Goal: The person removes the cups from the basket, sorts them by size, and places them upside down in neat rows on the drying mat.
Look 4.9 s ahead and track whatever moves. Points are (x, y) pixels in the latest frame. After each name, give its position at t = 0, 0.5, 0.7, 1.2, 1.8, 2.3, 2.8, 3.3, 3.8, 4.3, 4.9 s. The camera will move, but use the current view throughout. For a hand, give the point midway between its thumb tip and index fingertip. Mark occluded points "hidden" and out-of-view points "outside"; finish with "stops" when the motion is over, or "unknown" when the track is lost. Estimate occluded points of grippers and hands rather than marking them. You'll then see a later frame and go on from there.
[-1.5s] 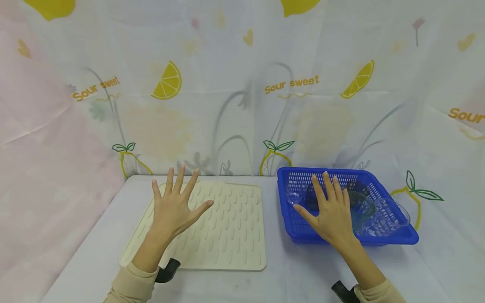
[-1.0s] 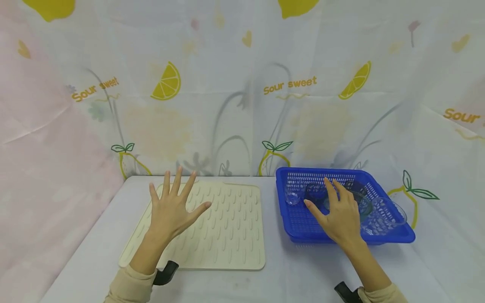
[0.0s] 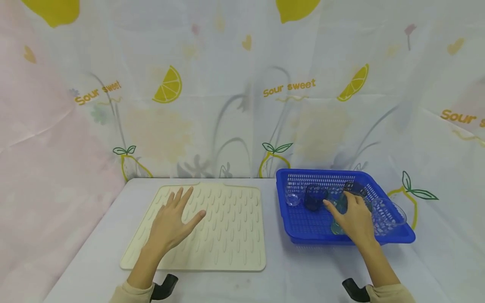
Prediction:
tall green transparent cup: (346, 215) (346, 215) (346, 215) (346, 215) (346, 215) (346, 215) (338, 213) (333, 213) (331, 209) (324, 189) (304, 183)
left hand: (193, 201) (191, 203) (196, 203) (202, 203) (204, 204) (209, 205) (216, 206) (218, 208) (219, 208) (222, 205) (229, 202)
right hand: (333, 198) (323, 198) (321, 195) (316, 191) (326, 196) (339, 206) (339, 212) (337, 210) (334, 204) (331, 182) (312, 179)

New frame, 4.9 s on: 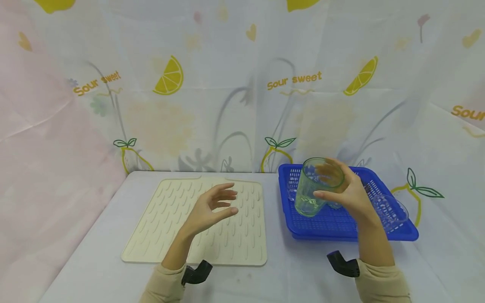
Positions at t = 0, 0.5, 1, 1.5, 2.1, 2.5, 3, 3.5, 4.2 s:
tall green transparent cup: (318, 186) (294, 190) (277, 193) (270, 197) (265, 200) (262, 207) (261, 207) (258, 198) (258, 196)
left hand: (231, 198) (242, 194) (253, 190) (258, 189) (261, 187) (265, 193) (262, 196) (257, 186) (254, 182)
right hand: (316, 176) (290, 181) (273, 183) (265, 188) (262, 190) (260, 194) (261, 201) (261, 216) (261, 214)

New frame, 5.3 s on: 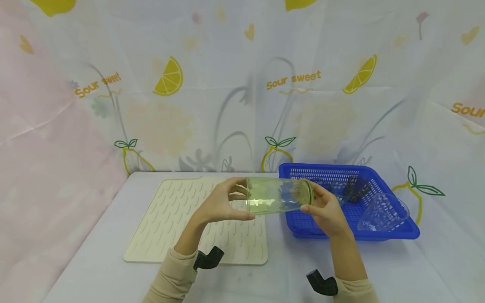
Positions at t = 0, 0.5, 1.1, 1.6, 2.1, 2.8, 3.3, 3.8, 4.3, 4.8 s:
tall green transparent cup: (277, 195) (279, 195) (276, 197) (277, 195) (269, 194) (258, 193) (248, 190) (239, 183) (227, 180) (210, 179)
left hand: (248, 200) (251, 207) (253, 211) (256, 211) (233, 219) (185, 246) (146, 253) (137, 252) stops
right hand: (298, 194) (300, 188) (299, 184) (296, 178) (277, 176) (259, 177) (247, 173) (236, 167) (222, 165) (202, 164)

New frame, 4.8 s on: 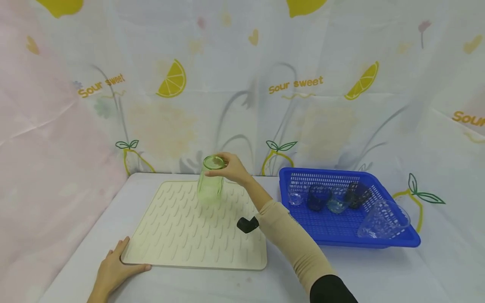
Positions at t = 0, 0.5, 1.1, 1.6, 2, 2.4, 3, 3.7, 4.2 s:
tall green transparent cup: (211, 181) (197, 181) (187, 180) (186, 186) stops
right hand: (204, 166) (187, 167) (178, 169) (176, 172) (175, 172) (176, 170) (179, 171) (196, 170) (213, 171)

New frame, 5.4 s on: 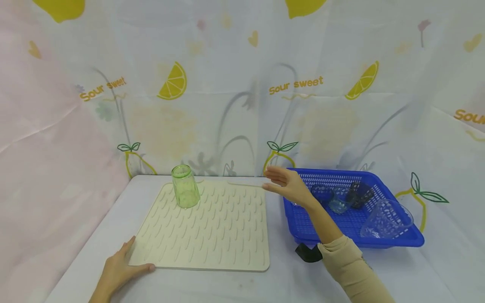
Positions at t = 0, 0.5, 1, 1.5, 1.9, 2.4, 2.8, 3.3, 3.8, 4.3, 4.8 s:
large clear cup: (387, 220) (387, 220) (387, 220) (387, 220) (387, 220) (387, 220) (387, 220) (385, 219) (381, 219) (378, 206) (339, 197)
left hand: (137, 253) (161, 230) (191, 218) (212, 215) (221, 217) (231, 218) (240, 216) (250, 213) (254, 206) (257, 201) (261, 201)
right hand: (262, 178) (279, 183) (295, 189) (316, 193) (347, 196) (372, 197) (384, 205) (391, 211) (388, 214) (385, 198) (340, 188)

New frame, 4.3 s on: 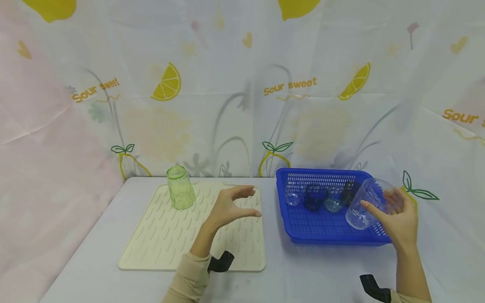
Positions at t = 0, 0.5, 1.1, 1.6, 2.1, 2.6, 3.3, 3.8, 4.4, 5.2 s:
large clear cup: (371, 205) (333, 196) (291, 193) (276, 199) (268, 203) (261, 208) (258, 204) (257, 204) (255, 200) (266, 203)
left hand: (253, 201) (256, 201) (263, 199) (262, 198) (262, 195) (261, 198) (256, 192) (255, 190) (235, 191) (253, 222)
right hand: (378, 196) (334, 187) (288, 186) (272, 192) (265, 197) (261, 199) (251, 221) (249, 225) (272, 211) (276, 186)

